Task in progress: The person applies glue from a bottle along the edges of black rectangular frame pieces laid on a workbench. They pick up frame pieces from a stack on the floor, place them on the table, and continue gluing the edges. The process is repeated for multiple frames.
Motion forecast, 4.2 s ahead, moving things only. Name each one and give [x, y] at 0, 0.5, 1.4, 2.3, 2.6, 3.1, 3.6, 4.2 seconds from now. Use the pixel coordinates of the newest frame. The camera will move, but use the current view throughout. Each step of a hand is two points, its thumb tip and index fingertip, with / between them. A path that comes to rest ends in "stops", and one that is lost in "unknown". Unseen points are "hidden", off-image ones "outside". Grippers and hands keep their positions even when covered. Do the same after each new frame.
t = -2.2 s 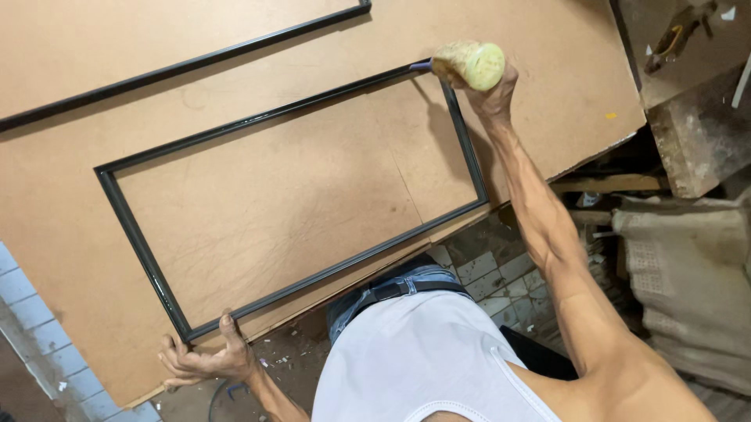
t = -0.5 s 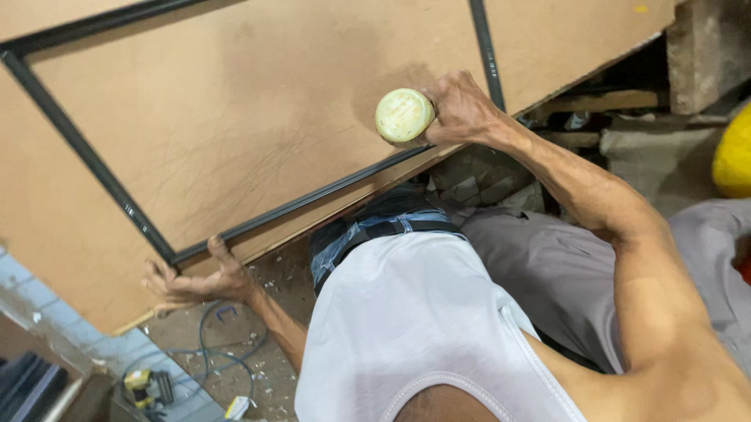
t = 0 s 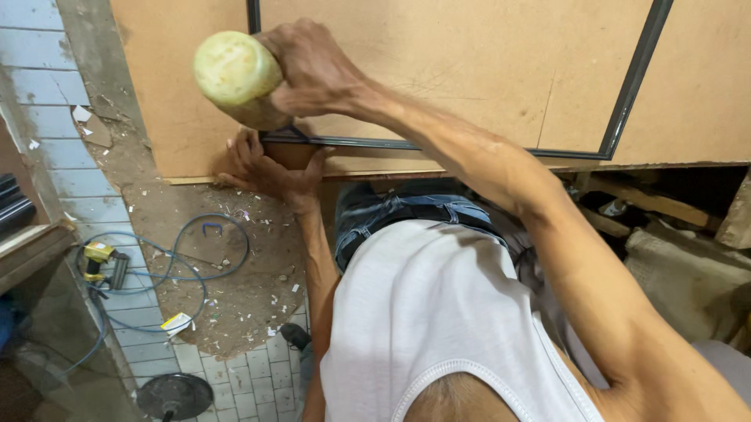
yellowish glue bottle with purple nozzle: [244, 80] [400, 90] [654, 158] [637, 192] [628, 198] [681, 181] [743, 158] outside
black rectangular frame: [452, 41] [444, 31] outside outside stops
black rectangular frame: hidden hidden hidden hidden outside outside [451, 83] [418, 48]
left hand: [331, 144]/[252, 129] [319, 140]/[243, 129] [324, 16]/outside outside outside outside [460, 189]/[473, 172] [463, 165]/[459, 146]
right hand: [277, 83]/[243, 48] [397, 116]/[392, 89] [652, 163]/[654, 149] [646, 197]/[637, 180] [634, 204]/[628, 187] [681, 187]/[680, 167] [745, 168]/[749, 142] outside

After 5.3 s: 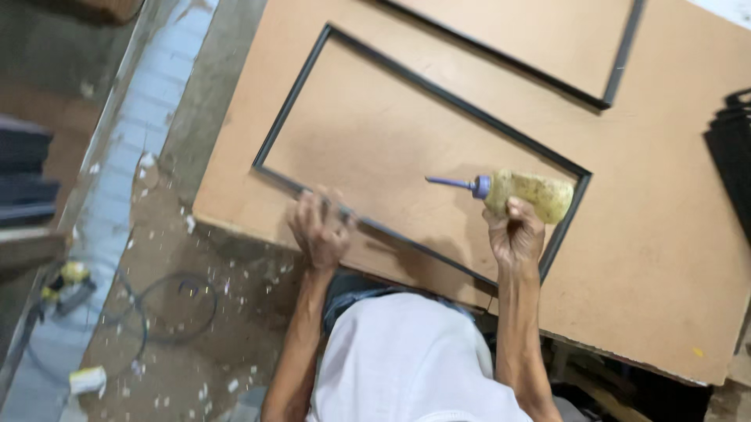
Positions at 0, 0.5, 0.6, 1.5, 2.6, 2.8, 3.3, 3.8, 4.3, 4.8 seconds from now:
yellowish glue bottle with purple nozzle: [526, 196] [355, 131] [351, 132] [381, 75] [544, 161] [599, 189] [566, 204] [530, 322] [474, 246] [278, 145]
black rectangular frame: [417, 166] [396, 169] [392, 169] [368, 143] [422, 165] [415, 177] [399, 171] [401, 170] [416, 169] [402, 182]
left hand: [362, 218]/[337, 196] [321, 187]/[258, 171] [320, 188]/[258, 171] [330, 205]/[266, 185] [313, 202]/[248, 180] [304, 201]/[239, 178] [296, 207]/[234, 184] [299, 210]/[238, 185] [310, 202]/[244, 182] [283, 200]/[255, 173]
right hand: [512, 202]/[517, 192] [351, 146]/[351, 134] [346, 147]/[346, 136] [369, 80]/[373, 60] [525, 159]/[546, 141] [581, 182]/[601, 172] [554, 200]/[577, 186] [521, 325]/[538, 298] [476, 257]/[475, 232] [297, 141]/[292, 131]

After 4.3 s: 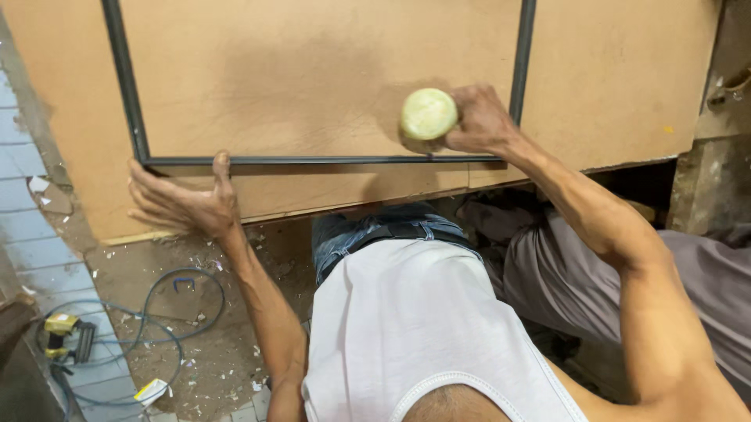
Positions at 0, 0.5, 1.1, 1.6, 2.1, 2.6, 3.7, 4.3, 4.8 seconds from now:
yellowish glue bottle with purple nozzle: [427, 118] [131, 99] [459, 117] [573, 108] [579, 105] [577, 108] [603, 140] [667, 102] [565, 14]
black rectangular frame: [323, 53] [301, 85] [335, 45] [342, 54] outside outside stops
black rectangular frame: hidden hidden hidden hidden hidden hidden outside [342, 144] [338, 11]
left hand: [223, 152]/[129, 163] [183, 167]/[131, 149] [175, 162]/[133, 151] [339, 150]/[324, 131] [291, 26]/[283, 7] outside outside [383, 241]/[363, 214] [323, 135]/[305, 123]
right hand: [434, 130]/[423, 102] [151, 83]/[135, 71] [450, 130]/[451, 109] [576, 107]/[565, 94] [585, 100]/[575, 88] [591, 106]/[575, 91] [600, 144]/[599, 122] [673, 111]/[661, 92] [552, 34]/[559, 4]

